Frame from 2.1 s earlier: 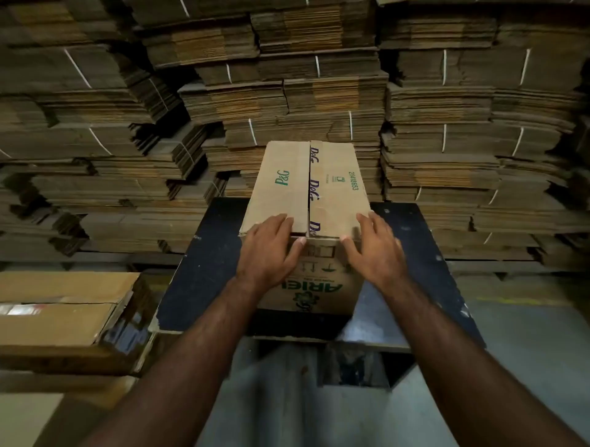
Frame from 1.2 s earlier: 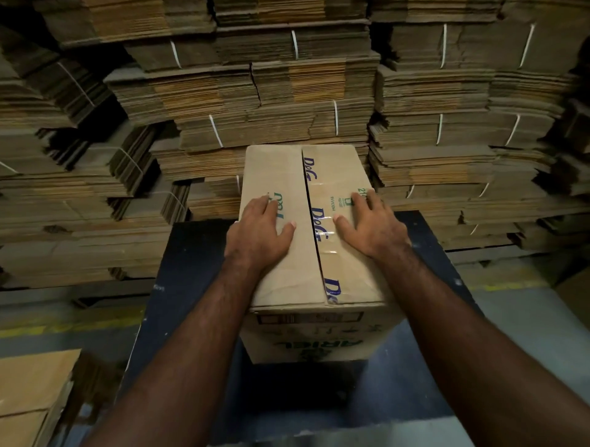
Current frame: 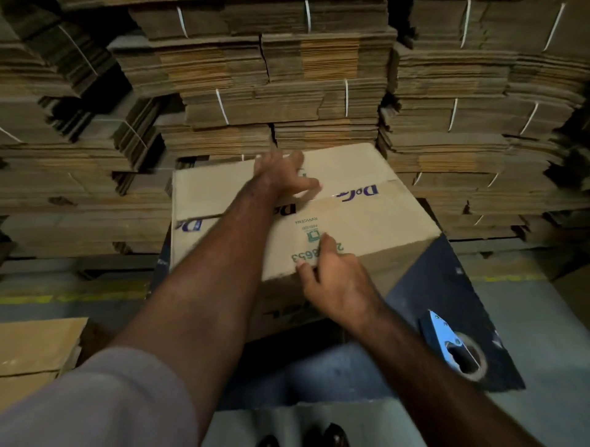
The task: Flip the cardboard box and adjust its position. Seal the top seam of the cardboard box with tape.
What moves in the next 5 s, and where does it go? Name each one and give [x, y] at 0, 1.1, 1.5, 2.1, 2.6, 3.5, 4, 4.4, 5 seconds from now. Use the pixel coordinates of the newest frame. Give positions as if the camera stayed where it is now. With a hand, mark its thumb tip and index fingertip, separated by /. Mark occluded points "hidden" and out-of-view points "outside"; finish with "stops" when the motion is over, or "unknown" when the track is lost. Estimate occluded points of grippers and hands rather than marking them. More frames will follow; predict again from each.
P&G Ariel cardboard box: [300, 235] [294, 245] [285, 246] [294, 251] [270, 251] [280, 252] [306, 264] stops
blue tape dispenser with tape roll: [454, 347] [454, 347] [454, 347] [454, 347] [454, 347] [525, 214] [358, 221] [269, 271] [250, 319]
left hand: [322, 185]/[299, 168] [242, 235]/[241, 211] [236, 234]/[238, 208] [220, 214]/[182, 199] [458, 255]/[413, 219] [465, 252]/[427, 225] [266, 164]/[311, 209] [156, 202]/[223, 253] [192, 259]/[207, 269]
right hand: [302, 258]/[324, 232] [278, 236]/[278, 207] [332, 224]/[338, 196] [381, 215]/[417, 189] [454, 265]/[451, 279] [512, 230]/[538, 218] [368, 204]/[354, 201] [272, 223]/[249, 259] [200, 292]/[246, 272]

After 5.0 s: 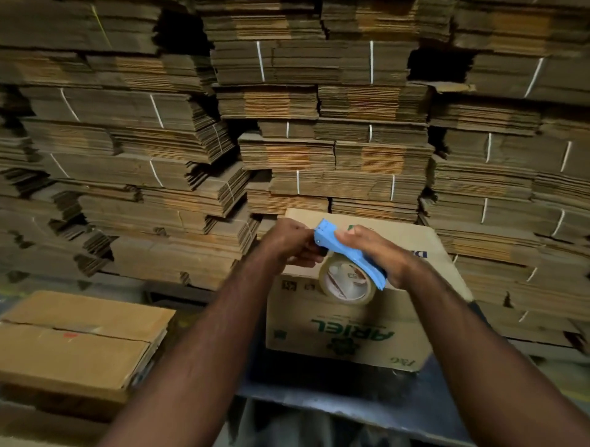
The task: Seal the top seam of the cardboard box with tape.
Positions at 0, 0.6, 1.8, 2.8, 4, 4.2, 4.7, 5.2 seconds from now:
blue tape dispenser with tape roll: [348, 263] [356, 215] [324, 231] [320, 234] [333, 237] [348, 239] [344, 243] [370, 244]
left hand: [315, 237]/[320, 246] [317, 196]/[315, 204] [273, 227]/[272, 236] [281, 240]/[282, 226] [305, 245]/[289, 220] [306, 246]/[289, 221] [309, 250]/[306, 229] [311, 242]/[310, 223]
right hand: [334, 237]/[342, 249] [357, 224]/[354, 200] [316, 233]/[317, 220] [317, 235]/[306, 222] [333, 237]/[319, 222] [346, 239]/[333, 222] [339, 243]/[328, 228] [360, 244]/[351, 230]

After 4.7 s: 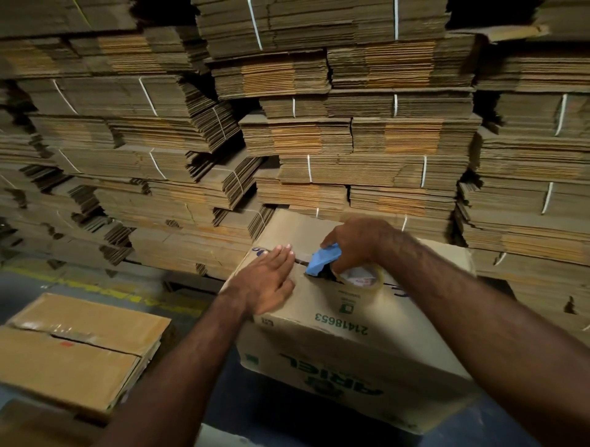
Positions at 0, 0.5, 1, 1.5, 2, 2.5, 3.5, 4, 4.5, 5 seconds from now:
P&G Ariel cardboard box: [355, 318] [355, 313] [348, 314] [355, 315] [351, 315] [349, 311] [329, 303] [324, 304] stops
blue tape dispenser with tape roll: [341, 265] [375, 269] [372, 272] [374, 271] [374, 271] [397, 276] [404, 274] [400, 277] [431, 285] [425, 284]
left hand: [294, 276]/[293, 245] [298, 264]/[300, 237] [336, 276]/[336, 247] [280, 254]/[269, 227] [330, 277]/[332, 248] [328, 274]/[326, 247] [337, 281]/[329, 253] [372, 291]/[359, 256] [379, 292]/[362, 256] [403, 308]/[377, 260]
right hand: [331, 271]/[321, 246] [357, 275]/[351, 249] [357, 279]/[351, 251] [357, 276]/[353, 250] [357, 277]/[351, 250] [386, 282]/[372, 253] [395, 279]/[381, 252] [391, 284]/[376, 253] [423, 290]/[405, 260] [417, 291]/[400, 258]

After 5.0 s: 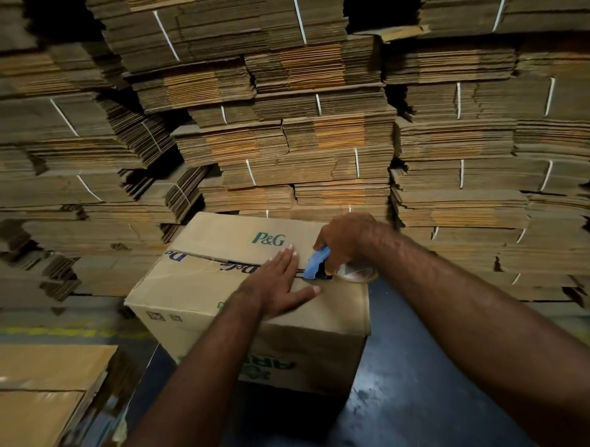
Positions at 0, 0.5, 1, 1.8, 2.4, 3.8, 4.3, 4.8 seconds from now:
P&G Ariel cardboard box: [256, 300] [248, 295] [250, 294] [233, 291] [237, 287] [246, 287] stops
blue tape dispenser with tape roll: [336, 265] [337, 258] [344, 262] [361, 258] [380, 267] [408, 279] [402, 275] [427, 287]
left hand: [318, 290]/[298, 250] [309, 284]/[295, 252] [308, 283]/[296, 253] [309, 281]/[294, 251] [346, 298]/[315, 252] [351, 293]/[343, 253] [355, 292]/[345, 252] [354, 290]/[348, 250]
right hand: [327, 272]/[316, 244] [330, 265]/[316, 238] [338, 268]/[323, 239] [356, 263]/[340, 244] [368, 268]/[356, 244] [388, 279]/[370, 257] [379, 274]/[365, 257] [416, 294]/[400, 265]

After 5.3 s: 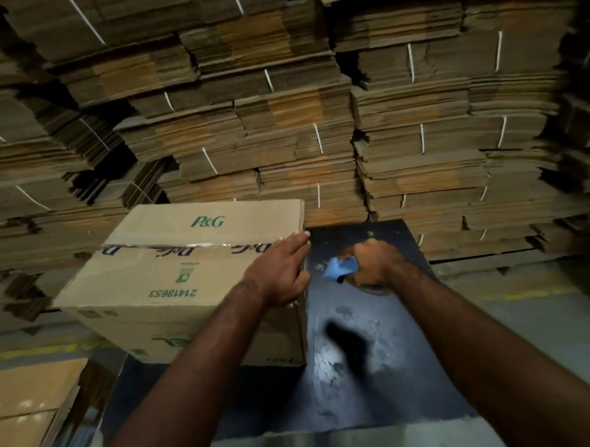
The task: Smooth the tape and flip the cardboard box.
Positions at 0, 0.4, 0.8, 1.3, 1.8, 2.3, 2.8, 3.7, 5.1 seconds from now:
P&G Ariel cardboard box: [194, 279] [193, 274] [192, 276] [198, 281] [203, 281] [204, 283] [218, 288] [218, 282] [217, 283]
blue tape dispenser with tape roll: [355, 272] [387, 314] [404, 354] stops
left hand: [309, 270]/[309, 239] [318, 263]/[312, 232] [316, 265]/[314, 231] [296, 252]/[293, 230] [299, 254]/[297, 232] [300, 254]/[297, 231] [217, 254]/[206, 235] [98, 265]/[118, 256] [183, 300]/[140, 293]
right hand: [345, 279]/[343, 258] [372, 332]/[377, 315] [363, 350]/[384, 350] [317, 241]/[313, 227] [309, 230]/[286, 238] [302, 217]/[295, 225] [244, 232]/[255, 209] [94, 274]/[105, 249] [189, 226]/[206, 212]

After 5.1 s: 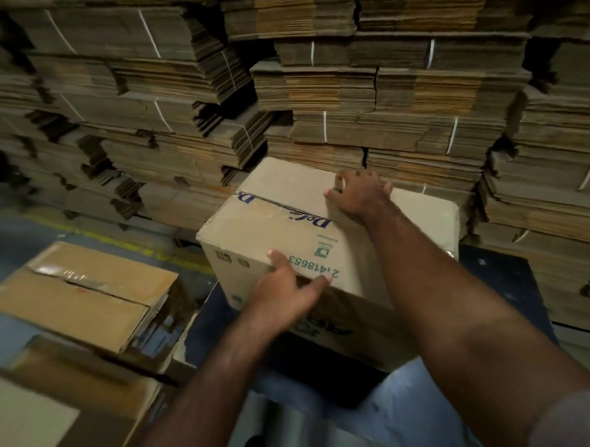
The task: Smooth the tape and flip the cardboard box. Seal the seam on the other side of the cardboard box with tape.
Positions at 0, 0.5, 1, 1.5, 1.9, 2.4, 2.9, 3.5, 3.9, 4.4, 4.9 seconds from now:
P&G Ariel cardboard box: [327, 258] [370, 276] [348, 272] [353, 271] [350, 260] [354, 253] [354, 256] [361, 279] stops
blue tape dispenser with tape roll: [491, 409] [491, 409] [491, 409] [491, 409] [491, 409] [498, 405] [486, 339] [404, 291] [330, 307] [327, 313] [355, 307]
left hand: [327, 273]/[275, 246] [346, 225]/[325, 215] [335, 278]/[314, 243] [315, 329]/[315, 278] [385, 348]/[395, 305] [406, 344]/[431, 316] [423, 348]/[428, 316] [320, 244]/[354, 306] [260, 272]/[275, 306] [279, 287]/[273, 301] [248, 271]/[252, 279]
right hand: [326, 194]/[341, 183] [409, 223]/[432, 227] [397, 283]/[423, 266] [368, 346]/[395, 308] [494, 390]/[511, 369] [477, 413]/[499, 405] [503, 374]/[525, 362] [413, 241]/[385, 275] [299, 276]/[303, 283] [297, 356]/[311, 294] [325, 343]/[328, 280]

